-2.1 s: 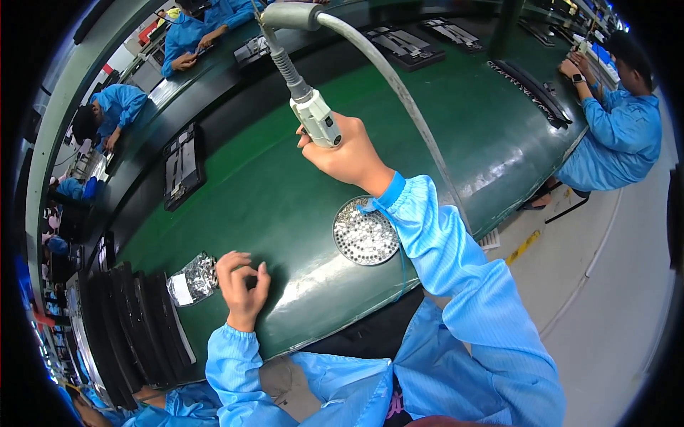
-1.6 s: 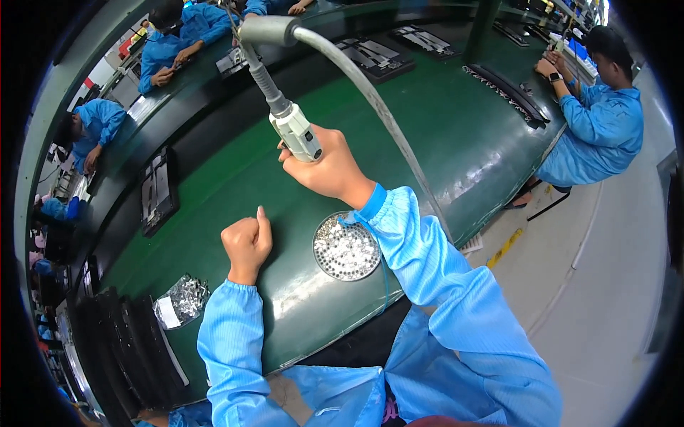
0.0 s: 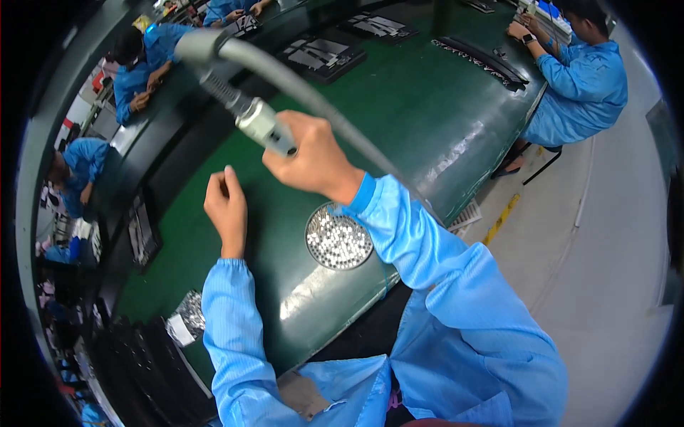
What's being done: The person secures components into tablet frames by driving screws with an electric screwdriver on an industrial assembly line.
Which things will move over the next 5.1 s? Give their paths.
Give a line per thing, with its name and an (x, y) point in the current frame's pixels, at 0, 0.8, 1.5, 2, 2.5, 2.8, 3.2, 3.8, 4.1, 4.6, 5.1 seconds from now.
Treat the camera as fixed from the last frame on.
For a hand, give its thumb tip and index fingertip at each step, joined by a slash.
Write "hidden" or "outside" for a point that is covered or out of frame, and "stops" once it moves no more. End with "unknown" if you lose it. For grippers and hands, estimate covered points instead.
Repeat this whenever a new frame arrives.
pale green electric screwdriver: (266, 128) (281, 126) (339, 78) (332, 67) (323, 82) (327, 150) (315, 181) (317, 185) stops
black and silver tablet frame: (321, 57) (315, 57) (256, 306) (313, 312) (320, 308) stops
small thin flex cable component: hidden hidden hidden hidden hidden hidden (200, 248) hidden hidden hidden (217, 246)
left hand: (231, 167)/(232, 180) (300, 44)/(294, 49) (243, 327)/(213, 314) (312, 335)/(276, 323) (219, 291)/(211, 291) (193, 291)/(188, 288) (197, 258)/(195, 244) (211, 256)/(208, 244) stops
right hand: (272, 145)/(273, 129) (291, 151)/(297, 109) (319, 93)/(320, 79) (310, 96)/(316, 90) (299, 109)/(302, 103) (298, 124)/(291, 116) (295, 207)/(275, 195) (299, 213)/(277, 202) (298, 214)/(278, 204) stops

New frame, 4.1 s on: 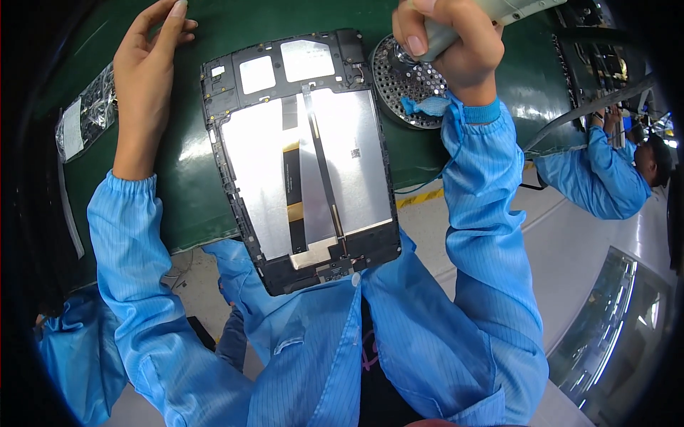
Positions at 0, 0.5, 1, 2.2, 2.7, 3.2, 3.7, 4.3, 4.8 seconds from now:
pale green electric screwdriver: (500, 10) (500, 11) (494, 12) (179, 6) (193, 27) (193, 32) (173, 55) outside hidden
black and silver tablet frame: (301, 161) (301, 161) (301, 161) (301, 161) (301, 161) (301, 161) (301, 161) (301, 161) (204, 53)
small thin flex cable component: hidden hidden (195, 4) (223, 60) (215, 62) (210, 64) hidden hidden hidden
left hand: (179, 12)/(182, 2) (180, 12)/(180, 1) (181, 12)/(180, 4) (208, 64)/(210, 60) (205, 58)/(209, 65) (201, 61)/(205, 67) (204, 62)/(209, 64) (145, 230)/(165, 255) (137, 202)/(153, 166)

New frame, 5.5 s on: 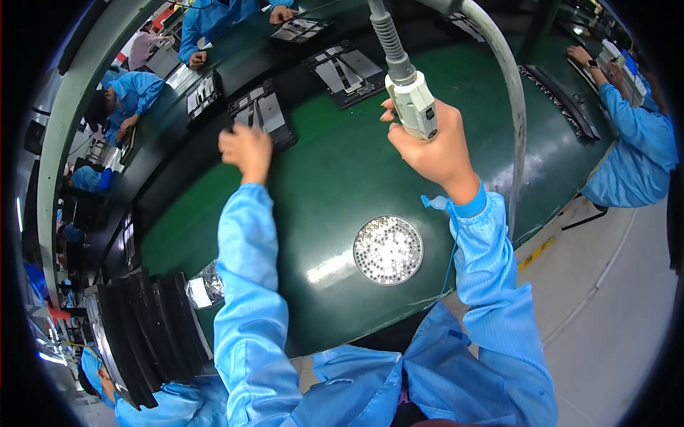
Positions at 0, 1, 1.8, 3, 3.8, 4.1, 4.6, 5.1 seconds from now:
pale green electric screwdriver: (413, 105) (417, 82) (409, 89) (380, 207) (376, 210) (373, 214) (332, 227) (263, 274)
black and silver tablet frame: (347, 75) (267, 128) (344, 318) stops
small thin flex cable component: hidden hidden hidden hidden (216, 234) (221, 238) (277, 257) (289, 270)
left hand: (255, 126)/(236, 130) (236, 136)/(220, 123) (329, 353)/(303, 340) (222, 247)/(216, 234) (223, 250)/(219, 236) (225, 249)/(222, 236) (269, 268)/(273, 259) (280, 276)/(283, 269)
right hand: (391, 125)/(389, 107) (389, 108)/(392, 98) (379, 113)/(374, 103) (348, 223)/(332, 219) (348, 227)/(335, 230) (346, 227)/(332, 230) (322, 242)/(297, 225) (241, 269)/(237, 262)

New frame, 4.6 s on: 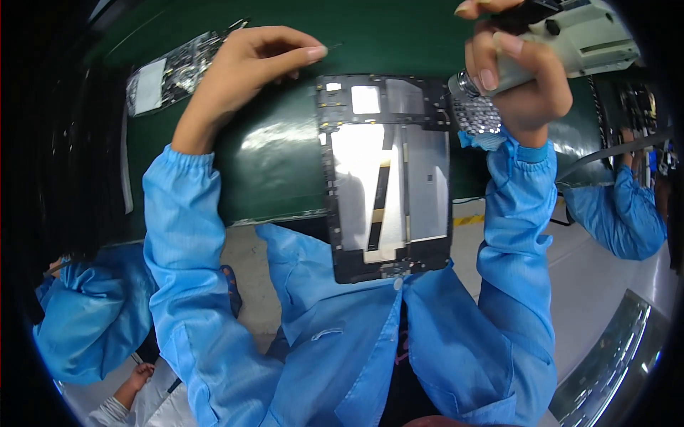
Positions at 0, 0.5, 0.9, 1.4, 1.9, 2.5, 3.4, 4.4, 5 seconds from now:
pale green electric screwdriver: (572, 45) (412, 12) (362, 31) outside outside outside (335, 40) (316, 63) (319, 62)
small thin flex cable component: (332, 47) (336, 74) (332, 75) hidden hidden hidden (321, 72) hidden hidden
left hand: (315, 54)/(316, 50) (319, 75)/(321, 72) (314, 76)/(317, 70) (345, 82)/(331, 53) (341, 81)/(334, 68) (343, 83)/(336, 71) (302, 69)/(306, 62) (307, 75)/(307, 68) (311, 74)/(307, 70)
right hand: (518, 44)/(476, 7) outside outside outside outside outside outside outside/(272, 2) outside/(270, 14)

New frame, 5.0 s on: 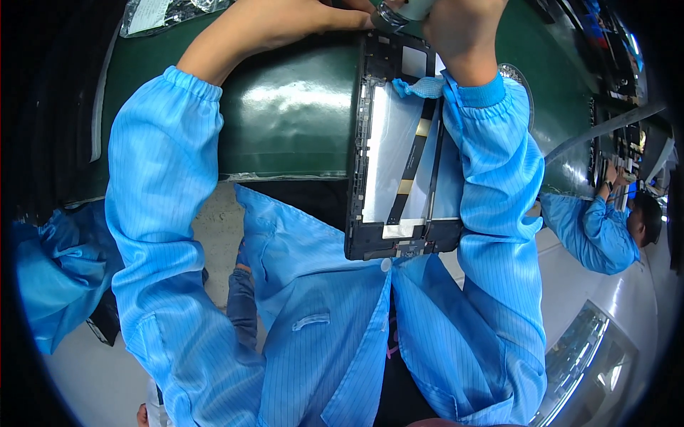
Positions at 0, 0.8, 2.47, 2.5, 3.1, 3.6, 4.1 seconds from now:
pale green electric screwdriver: (411, 9) outside (594, 77) (599, 80) (618, 69) stops
black and silver tablet frame: hidden hidden outside outside outside (408, 135) (418, 138)
left hand: (372, 22)/(361, 18) (332, 6)/(330, 4) outside outside unknown
right hand: outside outside (584, 72)/(591, 59) (586, 70)/(594, 58) (600, 53)/(601, 43) (597, 51)/(595, 36) (594, 51)/(593, 35)

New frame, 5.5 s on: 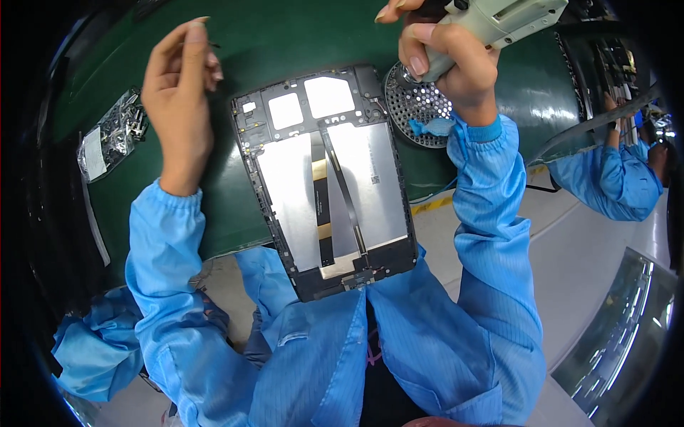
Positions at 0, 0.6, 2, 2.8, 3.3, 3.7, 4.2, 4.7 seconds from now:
pale green electric screwdriver: (497, 19) (495, 26) (521, 44) (540, 26) (554, 21) (528, 34) (522, 48) (512, 44)
small thin flex cable component: (212, 45) (187, 21) (273, 76) (273, 76) (273, 76) (254, 67) (246, 60) (217, 39)
left hand: (201, 36)/(205, 23) (200, 35)/(192, 25) (416, 83)/(412, 68) (414, 87)/(406, 72) (239, 53)/(231, 45) (238, 74)/(228, 70) (221, 63)/(223, 50) (196, 46)/(205, 31)
right hand: (430, 27)/(398, 10) (433, 33)/(407, 37) (507, 3)/outside (463, 8)/(438, 8) (496, 21)/outside (464, 29)/(436, 10) (450, 51)/(424, 42) (448, 49)/(428, 51)

